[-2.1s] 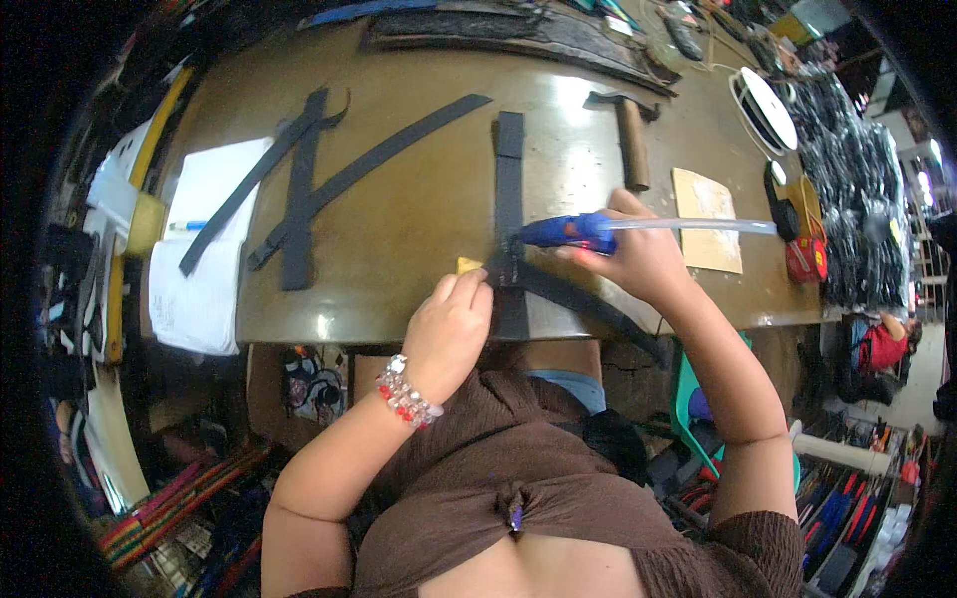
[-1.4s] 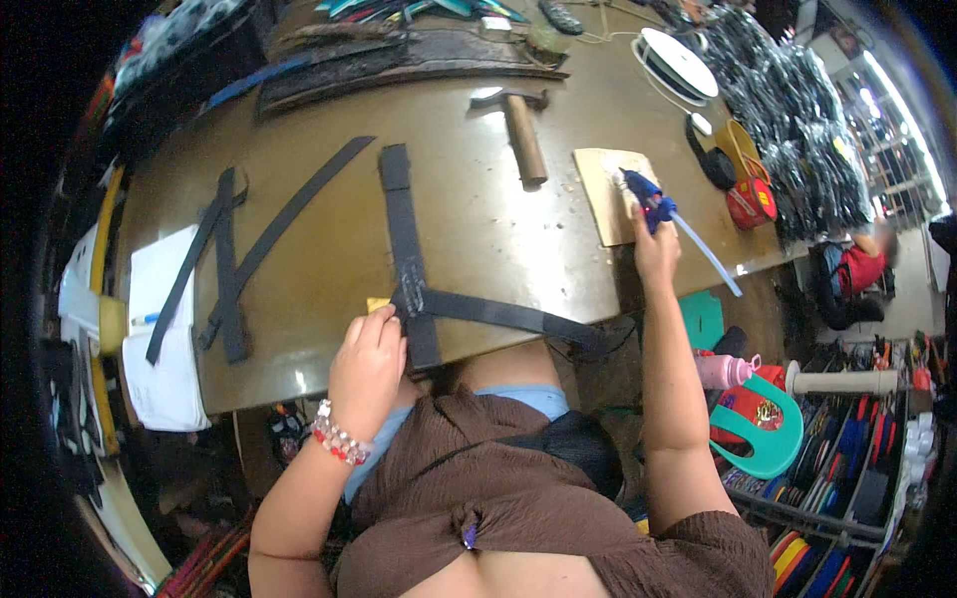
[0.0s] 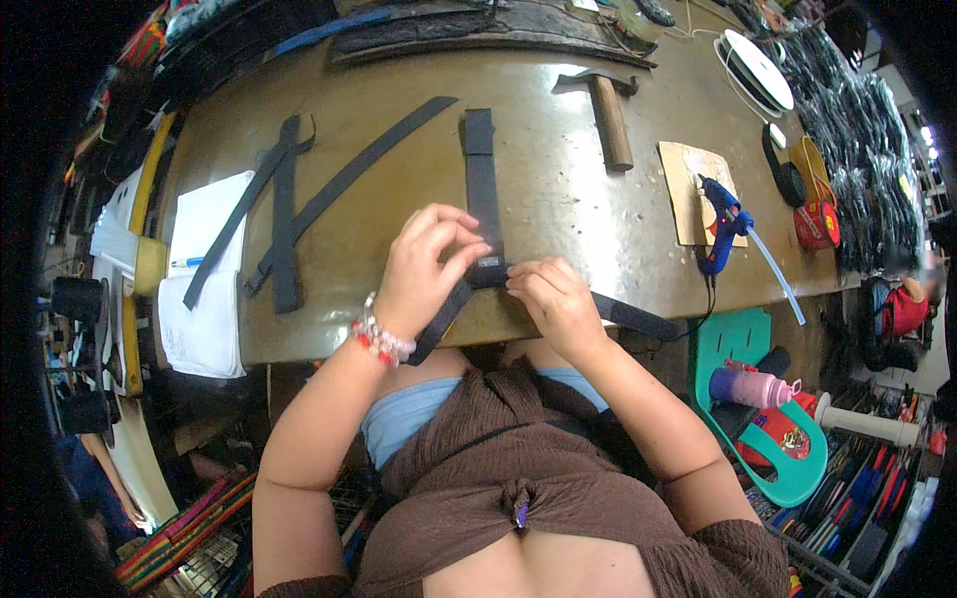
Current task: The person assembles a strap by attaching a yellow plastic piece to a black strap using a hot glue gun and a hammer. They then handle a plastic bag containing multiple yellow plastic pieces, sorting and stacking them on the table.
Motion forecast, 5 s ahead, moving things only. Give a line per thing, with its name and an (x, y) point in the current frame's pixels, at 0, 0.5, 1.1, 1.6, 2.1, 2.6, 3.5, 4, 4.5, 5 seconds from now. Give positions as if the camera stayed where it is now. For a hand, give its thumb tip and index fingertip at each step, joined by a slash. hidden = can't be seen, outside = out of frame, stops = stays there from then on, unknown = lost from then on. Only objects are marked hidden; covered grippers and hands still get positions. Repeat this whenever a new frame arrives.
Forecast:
wooden-handled hammer: (609, 115) (609, 115) (609, 115) (619, 106) (341, 202) (328, 236) (328, 201) (338, 183) (569, 157) (569, 157)
black Y-shaped strap assembly: (487, 272) (487, 265) (480, 257) (387, 254) (336, 237) (333, 245) (340, 236) (344, 229) (409, 225) (215, 39)
left hand: (479, 249)/(468, 247) (481, 234)/(475, 220) (478, 226)/(469, 205) (372, 287)/(373, 272) (319, 266)/(312, 258) (322, 267)/(304, 255) (322, 267)/(314, 253) (330, 255)/(313, 230) (374, 255)/(382, 248) (157, 345)/(152, 323)
right hand: (517, 297)/(517, 285) (523, 305)/(514, 288) (506, 284)/(492, 262) (611, 115)/(628, 103) (375, 234)/(344, 187) (377, 266)/(335, 224) (360, 232)/(337, 182) (362, 206)/(346, 159) (454, 228)/(456, 211) (234, 34)/(242, 19)

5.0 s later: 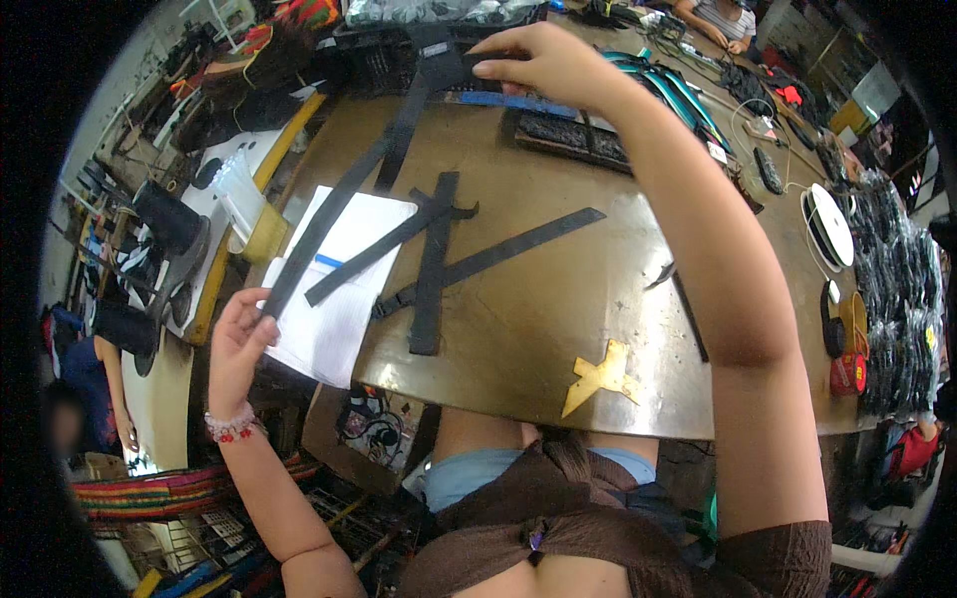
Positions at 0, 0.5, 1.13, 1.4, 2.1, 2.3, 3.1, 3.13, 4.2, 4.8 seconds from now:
wooden-handled hammer: (682, 299) (682, 299) (694, 272) (696, 279) (696, 279) (696, 279) (696, 279) (696, 279) (731, 362) (727, 331)
black Y-shaped strap assembly: (438, 63) (420, 157) stops
wide black strap: (434, 263) (434, 263) (457, 265) (590, 336) (639, 332) (625, 321) (611, 311) (612, 312) (624, 320) (661, 336)
left hand: (270, 323)/(266, 296) (380, 269)/(376, 256) (455, 318)/(436, 281) (537, 404)/(533, 351) (604, 358)/(631, 339) (607, 358)/(633, 339) (611, 360)/(638, 339) (611, 360)/(637, 340) (620, 360)/(638, 339) (657, 403)/(658, 393)
right hand: (476, 78)/(475, 62) (575, 543)/(514, 497) (690, 303)/(693, 291) (610, 373)/(574, 354) (708, 367)/(707, 338) (671, 345)/(668, 337) (653, 336)/(658, 329) (664, 327)/(673, 316) (719, 387)/(740, 356) (719, 357)/(728, 331)

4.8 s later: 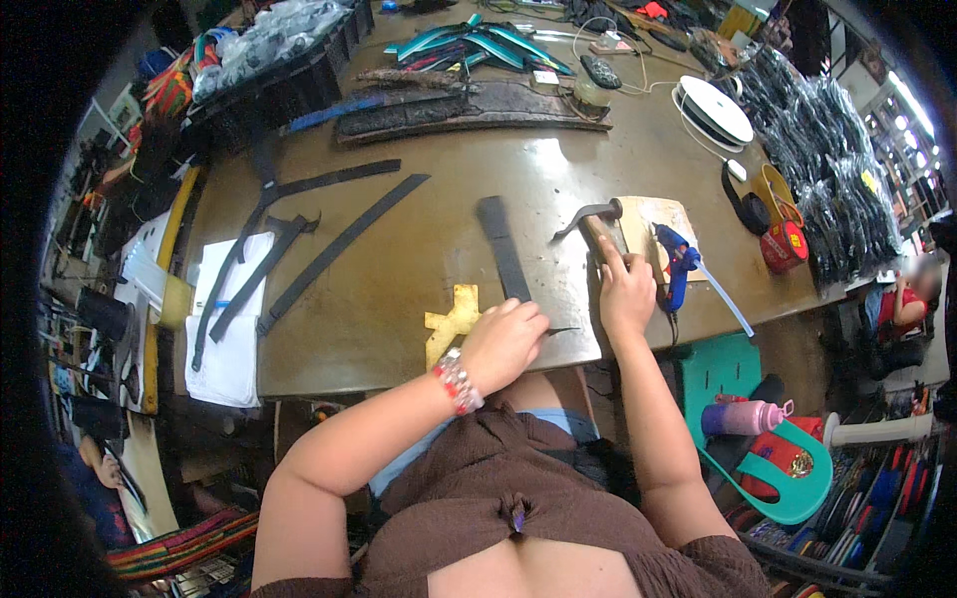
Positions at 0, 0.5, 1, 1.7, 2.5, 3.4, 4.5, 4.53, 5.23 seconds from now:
yellow Y-shaped plastic piece: (455, 321) (455, 321) (455, 321) (462, 313) (443, 318) (431, 319) (413, 311) stops
wide black strap: (508, 265) (443, 199) (420, 134) (413, 124) (419, 129) (437, 265) stops
left hand: (538, 335)/(536, 324) (447, 205)/(438, 191) (422, 129)/(404, 126) (415, 103)/(402, 98) (426, 99)/(412, 91) (438, 346)/(437, 338) (437, 334)/(439, 325) (437, 334)/(439, 325) (433, 292)/(450, 277)
right hand: (608, 270)/(605, 239) (606, 270)/(604, 240) (521, 298)/(512, 284) (498, 315)/(510, 303) (464, 335)/(463, 327) (481, 341)/(464, 325) (486, 332)/(468, 315) stops

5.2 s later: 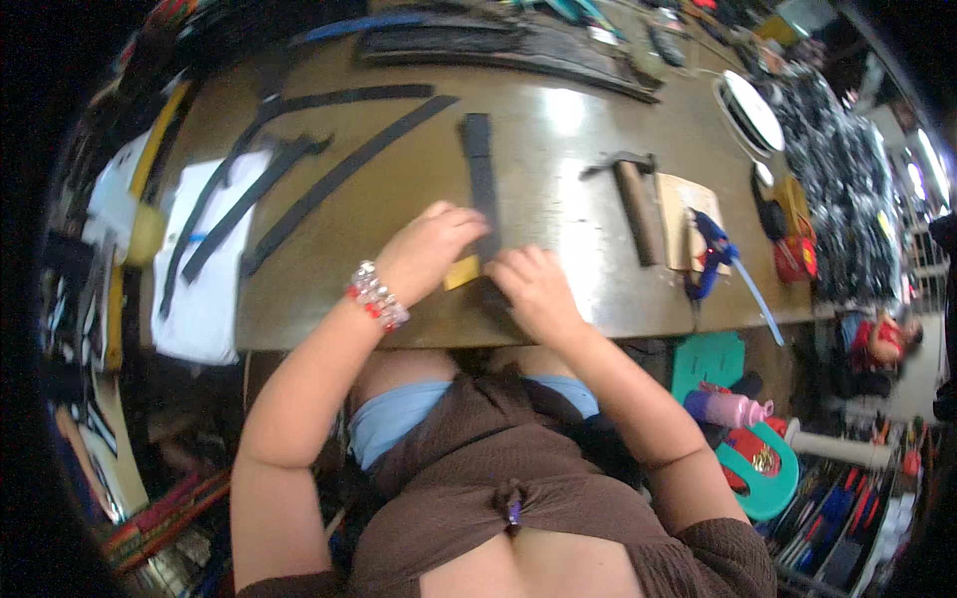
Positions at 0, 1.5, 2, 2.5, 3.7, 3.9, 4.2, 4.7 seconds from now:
blue hot glue gun: (715, 242) (554, 267) (555, 244) (559, 243) (722, 248) stops
long black strap with buckle: (341, 172) (341, 172) (341, 172) (341, 172) (341, 172) (354, 169) (347, 142) (607, 182)
left hand: (460, 240)/(481, 226) (455, 232)/(480, 231) (461, 231)/(481, 231) (461, 230)/(481, 231) (489, 251)/(488, 240) (501, 254)/(502, 230) (494, 251)/(501, 226) (469, 251)/(479, 240)
right hand: (506, 288)/(494, 268) (550, 291)/(574, 266) (545, 273)/(581, 255) (557, 274)/(579, 249) (499, 248)/(493, 228) (274, 252)/(269, 240) (293, 225)/(283, 218) (632, 296)/(613, 280)

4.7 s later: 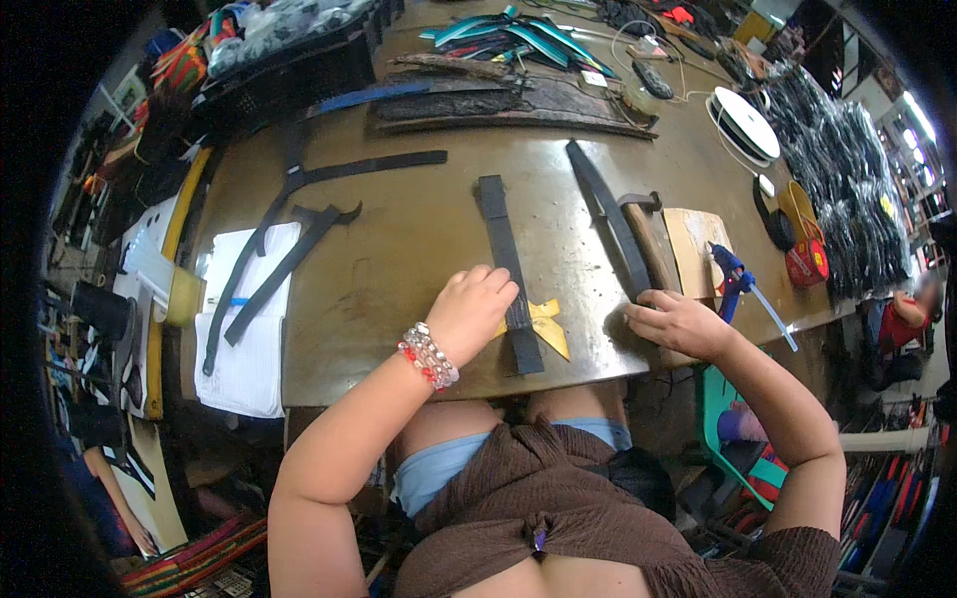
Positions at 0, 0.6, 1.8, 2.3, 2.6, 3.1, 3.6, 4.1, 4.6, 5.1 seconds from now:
long black strap with buckle: (616, 224) (617, 245) (538, 323) (533, 314) (532, 313) (530, 309) (529, 310) (526, 308) hidden hidden
medium-length black strap: (278, 274) (278, 274) (278, 274) (278, 274) (278, 274) (295, 227) (404, 309) (470, 330) (413, 372) (406, 375)
left hand: (496, 306)/(504, 295) (493, 302)/(502, 291) (519, 302)/(501, 290) (521, 302)/(505, 288) (495, 277)/(479, 273) (286, 237)/(287, 229) (386, 305)/(378, 301) (467, 340)/(463, 324) (489, 341)/(488, 325) (492, 339)/(491, 323)
right hand: (650, 331)/(631, 318) (582, 194)/(593, 196) (550, 330)/(563, 334) (544, 331)/(531, 311) (550, 329)/(534, 308) (548, 328)/(533, 310) (547, 328)/(532, 310) (545, 329)/(529, 309) stops

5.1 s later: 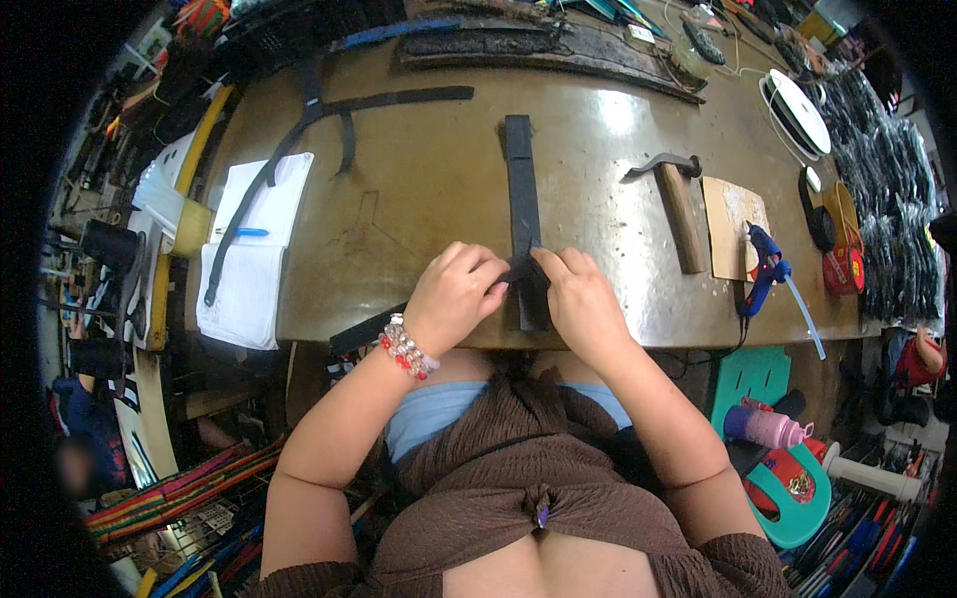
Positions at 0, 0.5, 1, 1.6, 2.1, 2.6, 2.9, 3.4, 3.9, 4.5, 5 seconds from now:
blue hot glue gun: (767, 259) (767, 259) (767, 259) (612, 252) (573, 261) (753, 238) (753, 234) (753, 234) (753, 234) (753, 234) (761, 228)
short thin black strap: (347, 142) (347, 142) (347, 142) (347, 142) (347, 142) (347, 142) (347, 142) (406, 146) (545, 266) (547, 267) (570, 290)
left hand: (499, 287)/(501, 271) (486, 294)/(493, 279) (491, 304)/(515, 268) (495, 309)/(519, 268) (497, 309)/(519, 270) (493, 311)/(520, 274) (508, 315)/(524, 274) (513, 310)/(524, 271) (502, 310)/(520, 274) (508, 295)/(531, 255) (511, 292)/(526, 252)
right hand: (559, 285)/(539, 257) (559, 293)/(528, 257) (751, 286)/(777, 300) (618, 280)/(633, 254) (581, 279)/(606, 257) (739, 253)/(753, 264) (608, 219)/(612, 201) (417, 158)/(429, 151) (558, 274)/(566, 288) (552, 270)/(562, 280) (748, 231)/(765, 236)

